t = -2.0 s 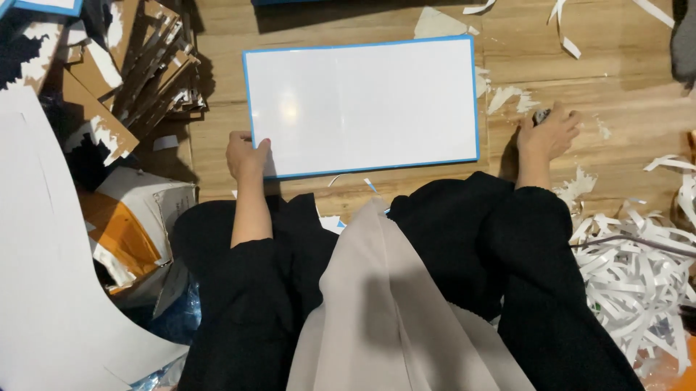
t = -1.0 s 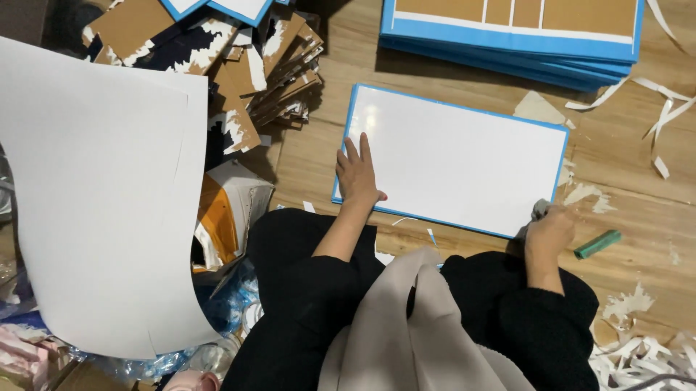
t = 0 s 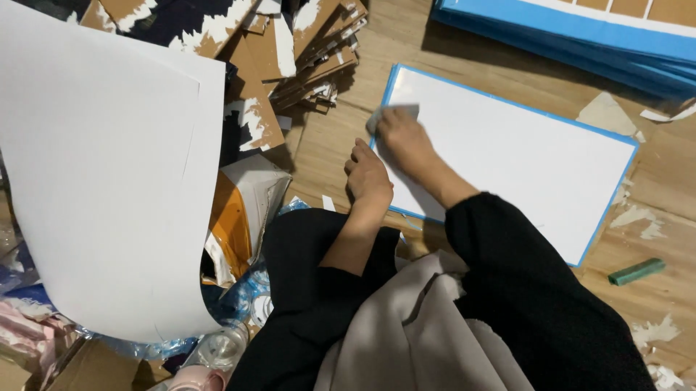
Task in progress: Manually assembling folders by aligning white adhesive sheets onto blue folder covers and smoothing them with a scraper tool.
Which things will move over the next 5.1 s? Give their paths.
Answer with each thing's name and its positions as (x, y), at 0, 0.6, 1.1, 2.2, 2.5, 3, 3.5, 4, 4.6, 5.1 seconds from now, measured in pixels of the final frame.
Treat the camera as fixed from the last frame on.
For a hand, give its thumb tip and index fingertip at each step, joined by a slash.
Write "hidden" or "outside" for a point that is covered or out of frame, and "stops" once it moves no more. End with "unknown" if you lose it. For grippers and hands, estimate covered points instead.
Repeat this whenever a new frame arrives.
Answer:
blue folder cover with white lining: (505, 163) (505, 163) (505, 163) (505, 163) (505, 163) (505, 163) (505, 163) (502, 185) (509, 190) (381, 27)
gray cloth: (391, 115) (399, 108) (404, 143) (572, 201) (458, 258) (509, 277) (634, 303) (670, 343) stops
left hand: (388, 185)/(358, 142) (388, 183)/(356, 143) (381, 179)/(357, 144) (384, 186)/(355, 146) (373, 185)/(361, 152) (371, 187)/(361, 162) (379, 193)/(367, 170) (386, 195)/(381, 190) (387, 179)/(391, 166) outside
right hand: (381, 132)/(382, 129) (390, 120)/(390, 122) (383, 156)/(385, 159) (596, 180)/(596, 181) (430, 235)/(427, 229) (523, 264)/(523, 256) (659, 299)/(681, 301) (587, 254)/(599, 248) (607, 252)/(592, 252) (640, 277)/(624, 270)

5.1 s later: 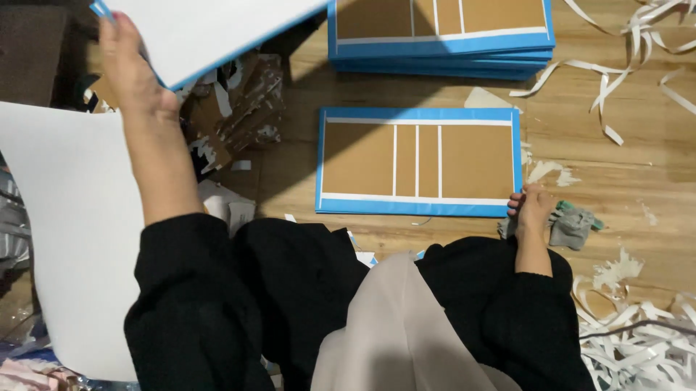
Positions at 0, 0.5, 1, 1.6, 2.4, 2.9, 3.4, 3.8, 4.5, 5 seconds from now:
blue folder cover with white lining: (212, 22) (154, 30) stops
blue folder cover with taped brown cardboard: (419, 161) (419, 161) (405, 150) stops
left hand: (120, 20)/(110, 5) (253, 104)/(223, 74) (333, 171)/(307, 159) (347, 204)/(312, 158) (338, 204)/(313, 152) stops
right hand: (535, 186)/(525, 187) (516, 187)/(519, 187) (499, 190)/(507, 185) (512, 192)/(513, 186) (469, 207)/(497, 175) (467, 206)/(497, 174) (530, 162)/(532, 157) (602, 142)/(596, 138) (557, 116)/(563, 112) (542, 110)/(560, 115)

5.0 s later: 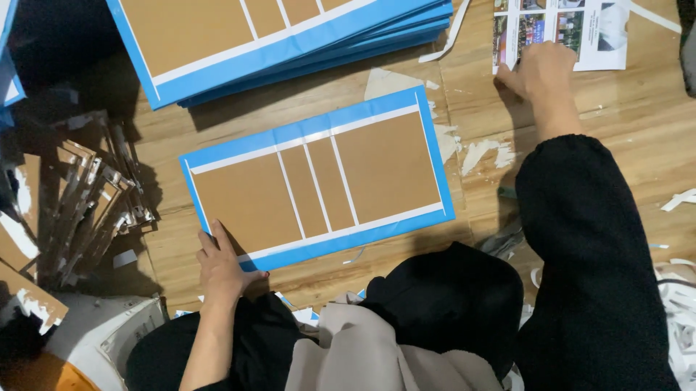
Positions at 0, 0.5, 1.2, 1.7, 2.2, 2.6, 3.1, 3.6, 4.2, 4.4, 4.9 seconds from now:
sheet printed with photos: (563, 33) (563, 33) (574, 36) (621, 32) outside outside hidden hidden hidden hidden hidden
white adhesive sheet: hidden hidden hidden hidden (622, 7) (395, 184) (295, 307) (297, 225) (327, 179) (325, 176) (326, 172)
left hand: (265, 276)/(211, 223) (266, 279)/(213, 224) (261, 280)/(207, 226) (254, 281)/(202, 224) (306, 238)/(259, 204) (284, 231)/(276, 221) (201, 354)/(184, 354) outside (204, 222)/(201, 228) (210, 214)/(207, 220) (215, 209)/(208, 218)
right hand: (508, 63)/(535, 64) (503, 67)/(525, 55) outside outside outside (394, 253)/(401, 251) (456, 198)/(492, 192) (462, 166)/(461, 158) (458, 150)/(464, 148) (449, 147)/(454, 148) (449, 146)/(456, 148)

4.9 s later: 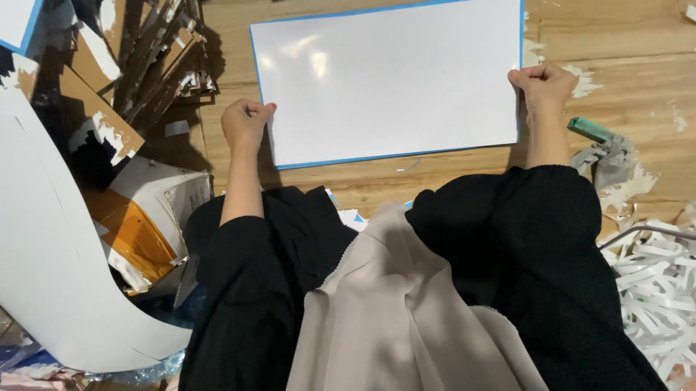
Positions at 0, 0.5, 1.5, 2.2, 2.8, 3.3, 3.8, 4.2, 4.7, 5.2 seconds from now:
green scraper: (589, 129) (589, 129) (589, 129) (589, 129) (589, 129) (589, 129) (589, 129) (573, 117) (595, 113) (378, 139)
left hand: (272, 107)/(264, 115) (275, 110)/(266, 118) (276, 111)/(266, 121) (274, 112)/(267, 117) (275, 111)/(264, 119) (277, 112)/(264, 122) (275, 111)/(263, 119) (285, 126)/(271, 106) (315, 166)/(316, 151) (317, 154)/(311, 132)
right hand: (515, 76)/(523, 77) (512, 80)/(520, 80) (509, 84)/(517, 85) (510, 81)/(522, 82) (510, 81)/(522, 84) (512, 78)/(524, 83) (515, 81)/(522, 86) (560, 140)/(603, 104) (595, 124)/(609, 118) (386, 155)/(387, 141)

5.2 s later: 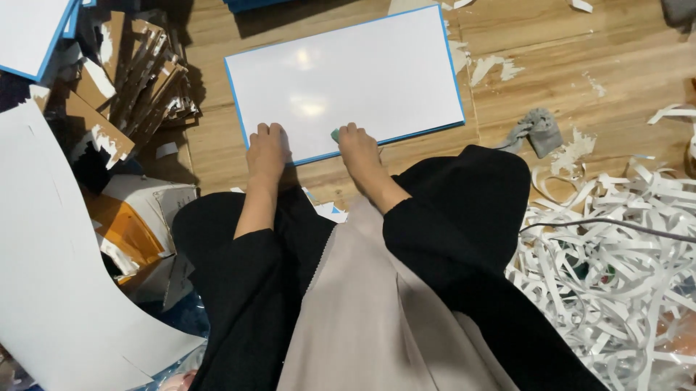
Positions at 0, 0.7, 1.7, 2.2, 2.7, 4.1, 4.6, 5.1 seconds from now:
green scraper: (337, 135) (309, 146) (401, 46) (232, 72) (408, 14) (223, 106) (219, 40) (428, 11)
left hand: (285, 154)/(277, 134) (271, 147)/(270, 120) (322, 130)/(310, 106) (326, 145)/(315, 126) (322, 138)/(327, 117) (340, 140)/(335, 115) (334, 138)/(329, 116) (338, 139)/(320, 108)
right hand: (346, 148)/(345, 135) (317, 158)/(317, 148) (405, 64)/(411, 56) (249, 88)/(248, 83) (416, 27)/(421, 22) (242, 110)/(240, 109) (238, 56)/(238, 47) (437, 25)/(444, 19)

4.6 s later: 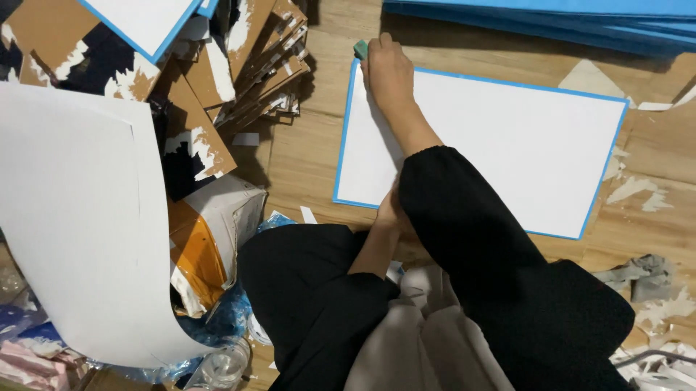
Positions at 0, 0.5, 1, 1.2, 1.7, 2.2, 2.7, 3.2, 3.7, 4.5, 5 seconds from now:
green scraper: (362, 50) (618, 105) (568, 238) (571, 209) (582, 153) (490, 169) (404, 184) (581, 183) (330, 202) (356, 123) (522, 85)
left hand: (432, 192)/(435, 164) (437, 198)/(436, 160) (442, 199)/(437, 160) (443, 198)/(438, 159) (438, 182)/(438, 144) (408, 144)/(403, 124) (360, 141)/(368, 122) (338, 128)/(354, 117) (338, 129)/(353, 118) (346, 177)/(316, 105) (345, 180)/(334, 97)
right hand: (368, 63)/(373, 54) (615, 113)/(629, 111) (576, 238)/(581, 231) (578, 212)/(583, 205) (570, 161)/(583, 161) (392, 207)/(399, 201) (409, 196)/(415, 190) (565, 188)/(577, 190) (341, 210)/(340, 199) (369, 126)/(364, 114) (519, 103)/(525, 93)

